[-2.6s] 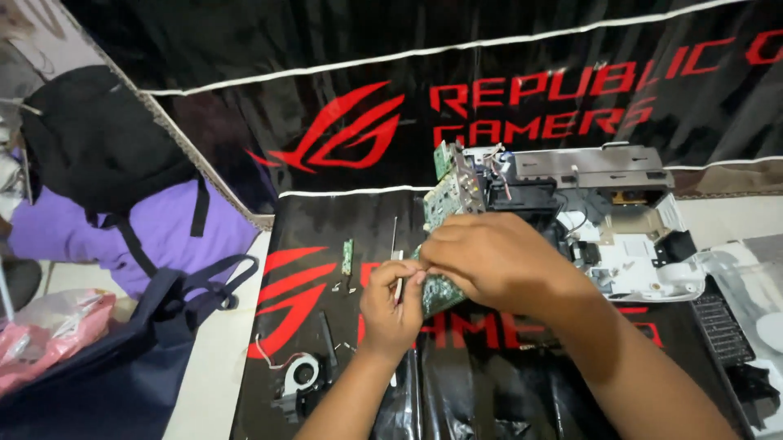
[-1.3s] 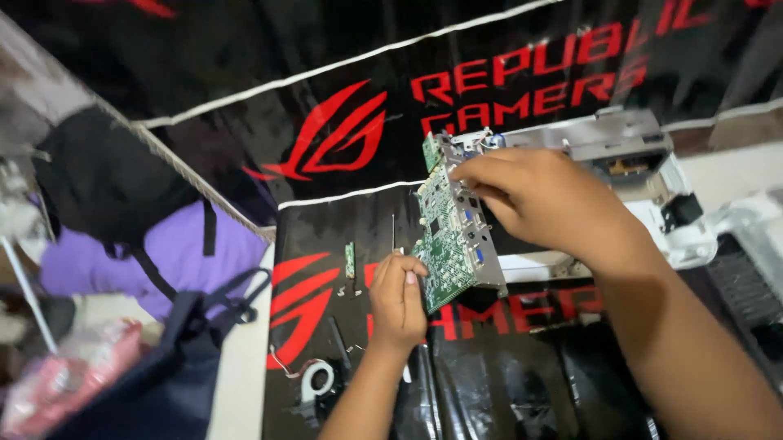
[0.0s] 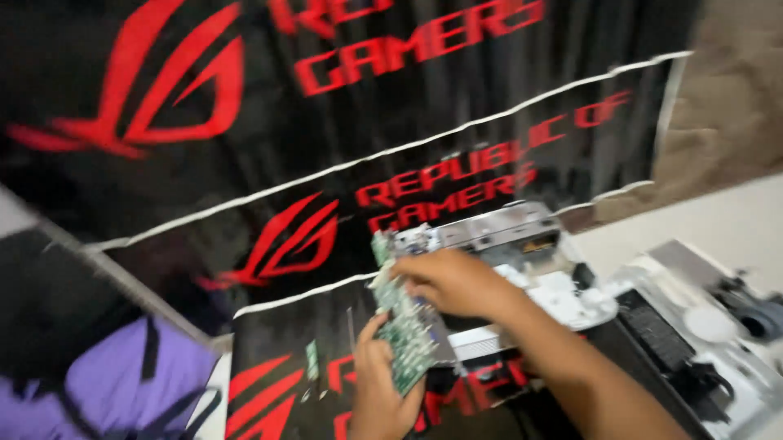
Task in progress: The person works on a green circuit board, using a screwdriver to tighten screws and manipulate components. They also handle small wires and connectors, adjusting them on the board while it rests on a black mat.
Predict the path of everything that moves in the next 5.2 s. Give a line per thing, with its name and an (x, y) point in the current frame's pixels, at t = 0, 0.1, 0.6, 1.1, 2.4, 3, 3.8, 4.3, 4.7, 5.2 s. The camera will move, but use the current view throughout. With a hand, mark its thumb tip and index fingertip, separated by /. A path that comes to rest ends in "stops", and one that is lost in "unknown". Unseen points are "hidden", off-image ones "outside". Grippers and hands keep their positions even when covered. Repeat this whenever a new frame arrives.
left hand: (419, 368)/(394, 358) (418, 369)/(391, 363) (412, 382)/(387, 363) (416, 382)/(388, 372) (416, 382)/(387, 370) (415, 384)/(387, 372) (416, 379)/(389, 372) (416, 381)/(388, 371) (415, 382)/(387, 370) (423, 379)/(387, 369)
right hand: (416, 288)/(391, 280) (415, 289)/(396, 283) (407, 294)/(393, 285) (413, 300)/(397, 291) (404, 293)/(421, 292) stops

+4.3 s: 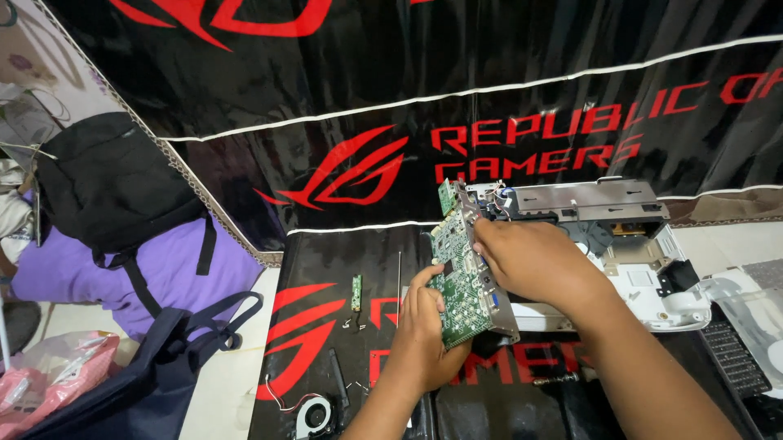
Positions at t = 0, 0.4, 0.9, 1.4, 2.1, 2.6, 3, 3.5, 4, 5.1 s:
green circuit board with metal port bracket: (467, 273) (467, 272) (468, 272) (468, 272) (468, 271) (468, 271) (468, 271) (468, 271) (467, 271) (456, 255)
left hand: (467, 333)/(441, 316) (466, 335)/(441, 316) (476, 334)/(442, 314) (472, 333)/(441, 316) (470, 333)/(441, 316) (471, 331)/(442, 314) (469, 333)/(442, 316) (470, 331)/(441, 316) (471, 332)/(442, 315) (419, 321)/(434, 318)
right hand: (481, 247)/(494, 247) (480, 247)/(492, 249) (484, 251)/(492, 251) (486, 251)/(494, 254) (480, 248)/(493, 250) (481, 249)/(492, 252) (482, 248)/(490, 252) (482, 249)/(491, 255) (479, 245)/(489, 257) (444, 313)/(445, 322)

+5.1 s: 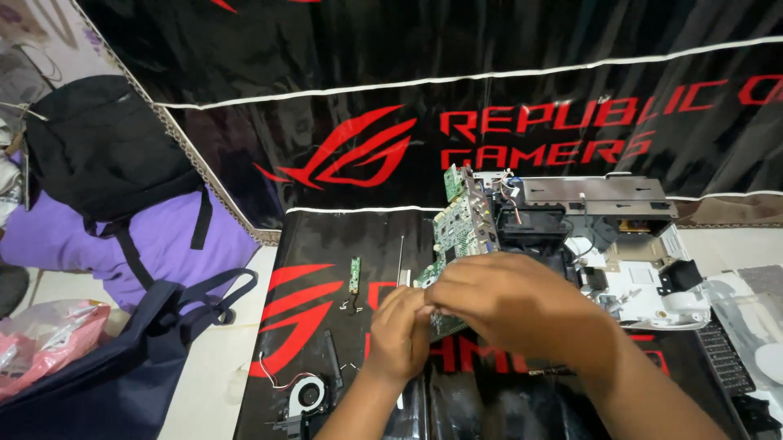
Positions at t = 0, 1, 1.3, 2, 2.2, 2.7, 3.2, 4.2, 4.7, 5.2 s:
green circuit board with metal port bracket: (465, 242) (479, 259) (475, 258) (473, 255) (472, 256) (472, 257) (472, 257) (471, 257) (473, 257) (484, 255)
left hand: (423, 307)/(438, 305) (499, 365)/(444, 261) (493, 337)/(439, 253) (474, 326)/(445, 253) (476, 329)/(443, 254) (477, 334)/(444, 256) (481, 336)/(444, 256) (485, 334)/(445, 255) (489, 335)/(448, 253) (506, 364)/(464, 248)
right hand: (450, 300)/(451, 309) (541, 248)/(535, 257) (524, 240)/(521, 239) (515, 241)/(490, 228) (513, 239)/(490, 231) (511, 242)/(491, 235) (491, 243)/(507, 251) (503, 238)/(528, 253) (506, 238)/(518, 251) (503, 233)/(526, 253)

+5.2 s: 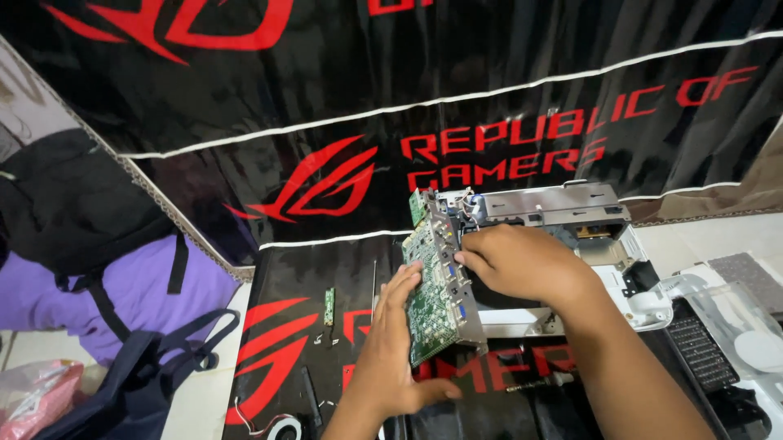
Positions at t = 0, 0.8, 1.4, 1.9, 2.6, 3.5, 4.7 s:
left hand: (470, 391)/(419, 276) (494, 363)/(462, 261) (488, 359)/(456, 259) (490, 360)/(456, 261) (486, 361)/(451, 253) (484, 352)/(432, 246) (473, 356)/(435, 247)
right hand: (460, 255)/(486, 272) (470, 261)/(484, 271) (471, 272)/(474, 264) (471, 265)/(475, 269) (459, 256)/(487, 274) (458, 233)/(442, 230) (444, 237)/(462, 243)

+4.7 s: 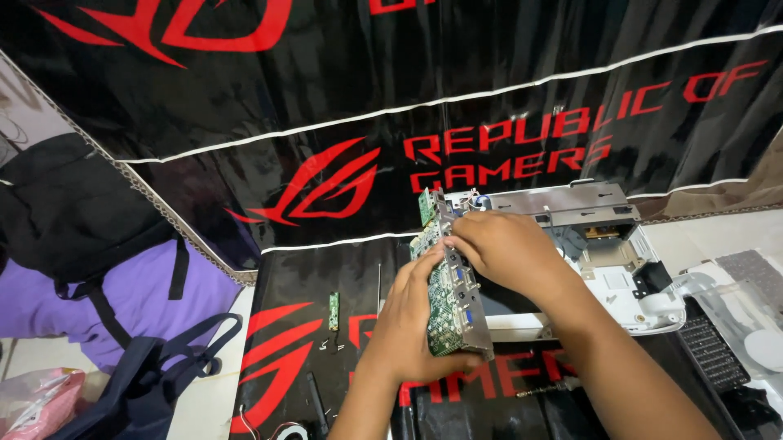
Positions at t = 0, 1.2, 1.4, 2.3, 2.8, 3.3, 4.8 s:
right hand: (451, 240)/(470, 246) (460, 238)/(472, 249) (457, 238)/(475, 251) (456, 236)/(476, 250) (482, 236)/(479, 242) (474, 245)/(475, 248) (475, 246)/(478, 251)

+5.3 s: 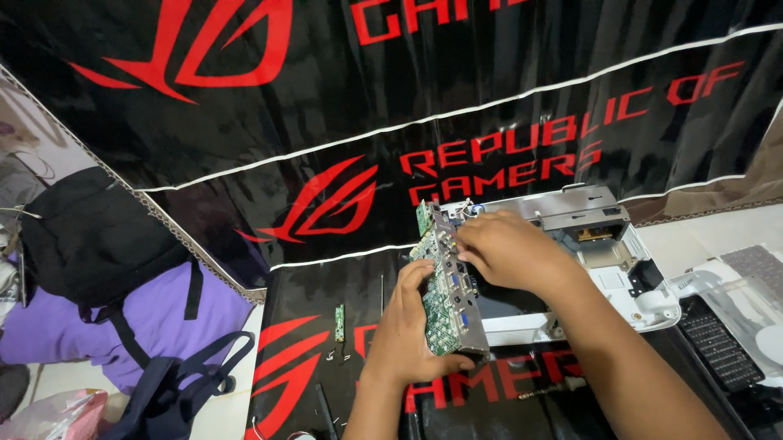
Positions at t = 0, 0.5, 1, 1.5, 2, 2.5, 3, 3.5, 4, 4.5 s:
green circuit board with metal port bracket: (448, 286) (436, 302) (403, 320) (391, 320) (392, 306) (392, 308) (380, 317) stops
black and silver socket screwdriver: (562, 386) (562, 386) (573, 391) (490, 311) (509, 298) (546, 316) (529, 401) (424, 349) (445, 303) (451, 296)
left hand: (480, 364)/(432, 266) (466, 368)/(432, 272) (453, 373)/(436, 284) (452, 369)/(432, 285) (454, 365)/(430, 284) (453, 368)/(433, 284) (428, 333)/(430, 300) (430, 328)/(382, 318) (411, 315)/(390, 303) (411, 316)/(387, 300)
right hand: (463, 254)/(470, 257) (512, 292)/(513, 297) (588, 397)/(576, 382) (541, 303)/(510, 291) (549, 298)/(518, 292) (559, 341)/(548, 302) (545, 384)/(536, 370) (441, 328)/(423, 323) (438, 327)/(437, 284) (469, 304)/(472, 283)

